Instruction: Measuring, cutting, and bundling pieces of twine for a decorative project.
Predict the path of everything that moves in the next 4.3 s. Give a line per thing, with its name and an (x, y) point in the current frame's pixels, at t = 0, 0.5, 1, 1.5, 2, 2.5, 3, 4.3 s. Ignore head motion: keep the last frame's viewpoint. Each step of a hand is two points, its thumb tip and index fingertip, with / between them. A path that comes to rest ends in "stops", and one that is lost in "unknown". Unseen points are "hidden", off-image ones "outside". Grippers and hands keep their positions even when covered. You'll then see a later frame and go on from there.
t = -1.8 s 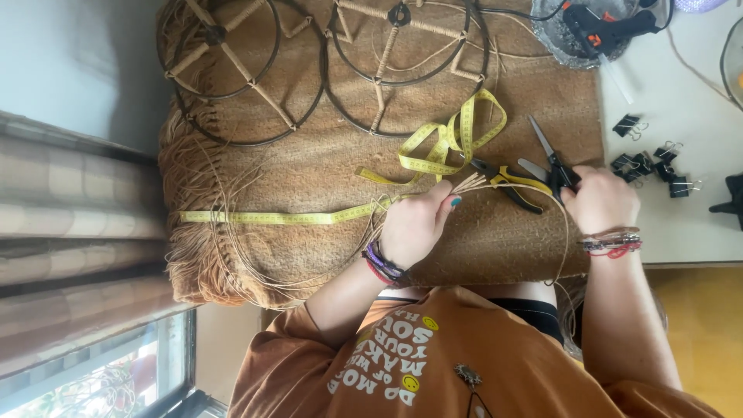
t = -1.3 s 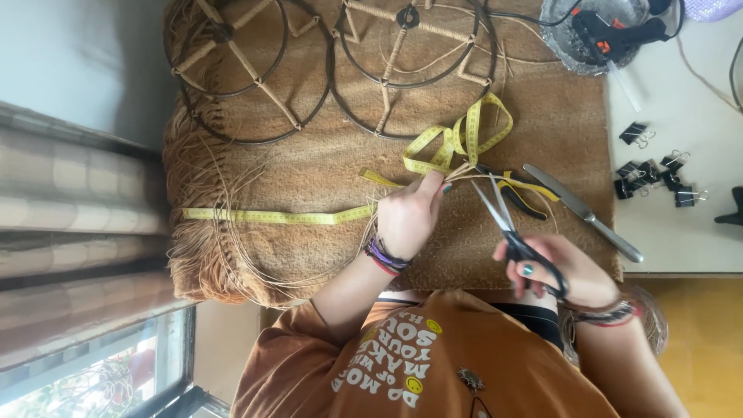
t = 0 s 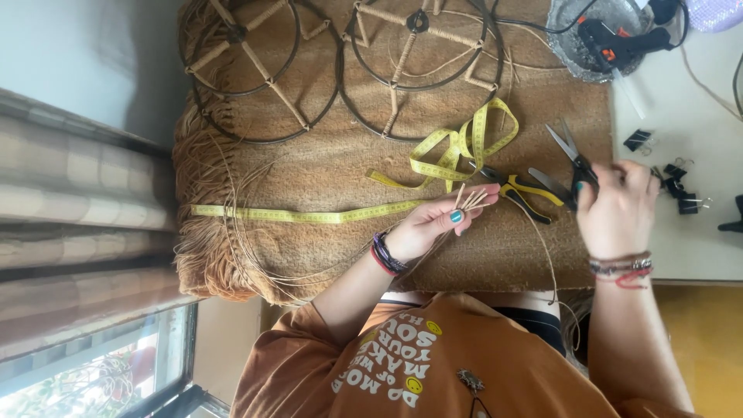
bundle of long twine strands: (302, 280) (311, 277) (421, 191) (378, 161) (453, 201) (456, 194) (444, 186) (432, 203)
twine-wrapped wire lampshade frame: (418, 52) (418, 52) (418, 52) (418, 52) (418, 52) (423, 24) outside (243, 23)
left hand: (459, 216)/(467, 225) (484, 210)/(479, 229) (419, 199)/(427, 203) (354, 169)/(352, 176) (437, 178)/(438, 171) (439, 59)/(416, 56) (275, 15)/(235, 13) (256, 73)/(228, 38)
right hand: (579, 188)/(587, 172) (503, 215)/(506, 180) (595, 178)/(583, 185) (614, 178)/(626, 144) (474, 201)/(478, 193) (477, 207)/(477, 201) (478, 203)/(478, 199) (462, 217)/(464, 211)

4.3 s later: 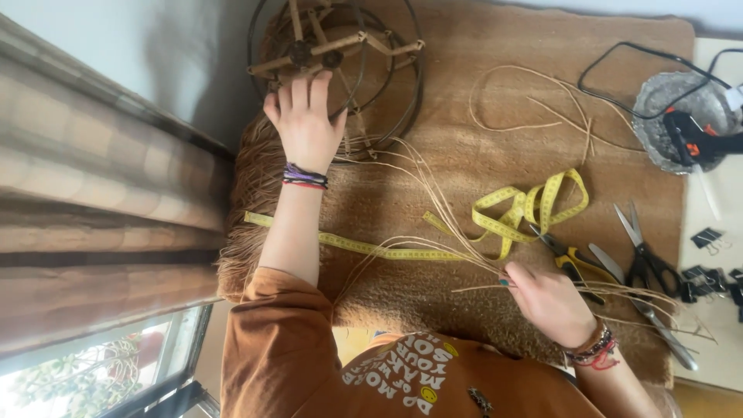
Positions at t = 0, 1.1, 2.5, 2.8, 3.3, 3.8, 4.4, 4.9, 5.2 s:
bundle of long twine strands: (482, 264) (514, 266) (504, 295) (510, 293) (511, 288) (510, 288) (536, 249) (718, 172) outside
bunch of short twine scraps: (546, 107) (538, 113) (566, 85) (560, 83) (511, 98) (619, 173) outside (536, 191) (468, 212)
left hand: (339, 109)/(325, 77) (585, 132)/(589, 122) (533, 74)/(536, 71) (545, 93)/(526, 92) (544, 44)/(549, 68) (570, 156)/(575, 153) (698, 140)/(710, 144) (473, 226)/(485, 218) (436, 246)/(437, 249)
right hand: (512, 284)/(515, 279) (539, 278)/(549, 280) (531, 307)/(539, 308) (538, 307)/(547, 309) (542, 304)/(545, 303) (536, 303)/(545, 304) (573, 279)/(569, 273) (694, 162)/(704, 164) (717, 100)/(715, 87)

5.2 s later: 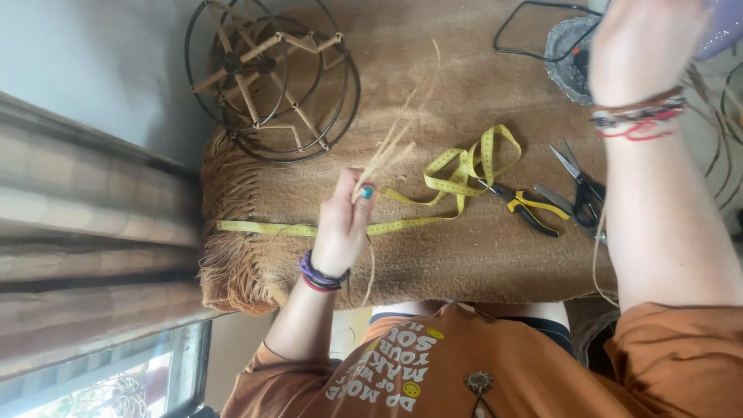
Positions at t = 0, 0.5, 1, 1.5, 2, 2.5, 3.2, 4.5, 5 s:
bundle of long twine strands: (691, 75) (445, 102) (463, 111) stops
bunch of short twine scraps: (383, 151) (430, 194) (443, 143) (529, 169) (606, 209) outside outside hidden hidden
yellow measuring tape: (455, 183) (455, 183) (455, 183) (455, 183) (455, 183) (455, 183) (455, 183) (461, 190) (479, 183)
single twine strand: hidden hidden hidden hidden hidden hidden outside (447, 277) (407, 258)
left hand: (368, 190)/(371, 193) (397, 220)/(411, 210) (425, 174)/(435, 182) (523, 189)/(532, 203) (579, 231)/(583, 239) outside outside (246, 248)/(220, 248) (246, 226)/(242, 222)
right hand: (574, 18)/(570, 8) (453, 100)/(438, 86) (486, 149)/(483, 147) (510, 202)/(509, 207) (558, 256)/(544, 238) outside outside (440, 272)/(433, 272) (384, 243)/(375, 241)

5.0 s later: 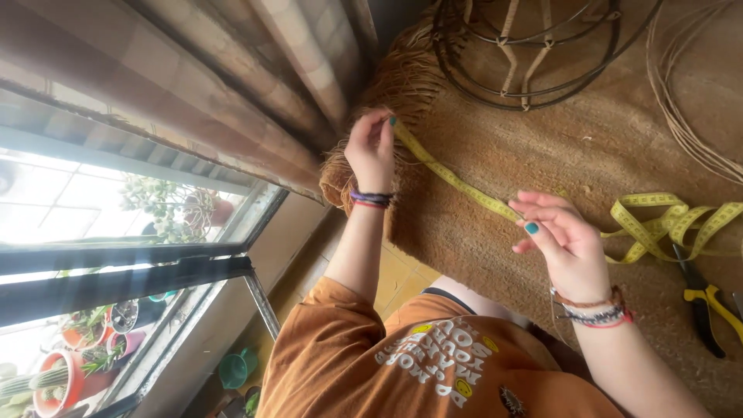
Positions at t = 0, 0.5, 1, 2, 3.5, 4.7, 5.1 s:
yellow measuring tape: (633, 226) (646, 225) (649, 226) (654, 301) (711, 338) (733, 350) (736, 355)
single twine strand: (546, 255) (553, 259) (584, 251) (576, 229) (576, 250) (584, 257) (584, 258)
left hand: (390, 122)/(390, 115) (539, 191)/(535, 153) (580, 196)/(571, 158) (420, 119)/(412, 110) (374, 125)/(356, 117) (366, 123)/(348, 117) (363, 120)/(345, 117)
right hand: (530, 226)/(521, 219) (558, 221)/(551, 222) (586, 248)/(578, 248) outside/(740, 331) outside outside outside

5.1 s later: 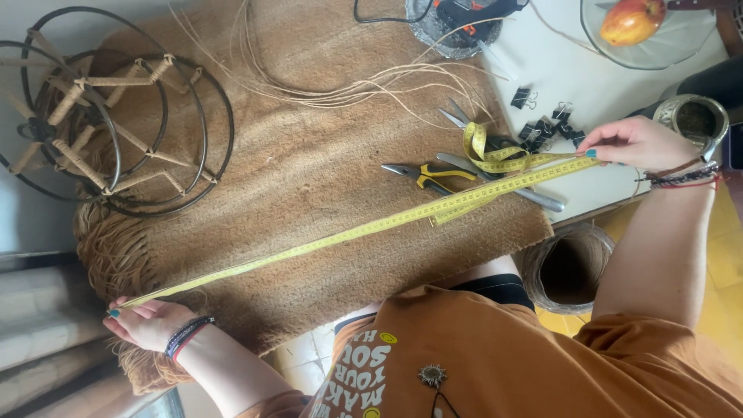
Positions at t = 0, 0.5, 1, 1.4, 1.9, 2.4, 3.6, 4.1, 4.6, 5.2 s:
black-handled scissors: (479, 137) (479, 137) (479, 137) (479, 137) (479, 137) (479, 137) (480, 136) (506, 234) (411, 225) (434, 166)
yellow measuring tape: (482, 189) (486, 185) (485, 186) (481, 184) (441, 211) (400, 221) stops
single twine strand: (354, 230) (357, 226) (355, 229) (352, 226) (400, 253) (321, 200) (321, 192) (322, 186) (310, 214) (313, 203)
left hand: (118, 309)/(105, 319) (117, 313)/(103, 324) (107, 319)/(97, 328) (103, 316)/(92, 326) (341, 213)/(320, 182) (399, 201)/(398, 203) (381, 215)/(386, 224) (371, 200)/(377, 201) (392, 221)/(393, 232) (363, 238)/(367, 250)
right hand: (594, 151)/(579, 154) (598, 152)/(580, 153) (600, 148)/(581, 151) (590, 146)/(577, 144) (462, 166)/(452, 155) (411, 193)/(397, 187) (501, 160)/(509, 149) (525, 262)/(505, 229) (413, 267)/(408, 240) (448, 198)/(447, 154)

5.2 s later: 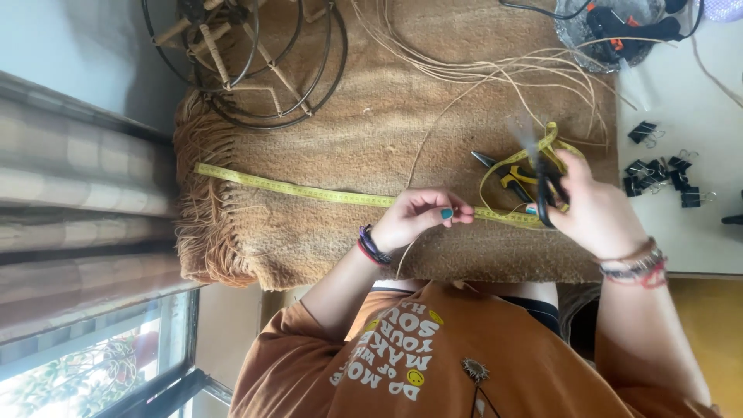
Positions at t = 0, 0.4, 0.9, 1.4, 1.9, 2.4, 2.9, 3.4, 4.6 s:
black-handled scissors: (540, 168) (500, 171) (500, 171) (500, 171) (500, 171) (500, 171) (500, 171) (500, 171) (538, 233)
single twine strand: (416, 163) (416, 158) (412, 166) (410, 168) (391, 186) (380, 229) (318, 212) (302, 216) (285, 264)
left hand: (452, 212)/(451, 225) (457, 204)/(458, 215) (476, 185)/(476, 176) (477, 185)/(476, 180) (271, 137)/(271, 140) (469, 235)/(466, 237) (410, 222)/(407, 163) (456, 227)/(452, 223) (441, 188)/(443, 206)
right hand: (540, 205)/(556, 161) (499, 199)/(482, 214) (481, 221)/(458, 220) (484, 222)/(465, 219) (554, 238)/(537, 240) (518, 234)/(505, 231) (524, 225)/(513, 223) (522, 221)/(515, 220) (549, 253)/(528, 233)

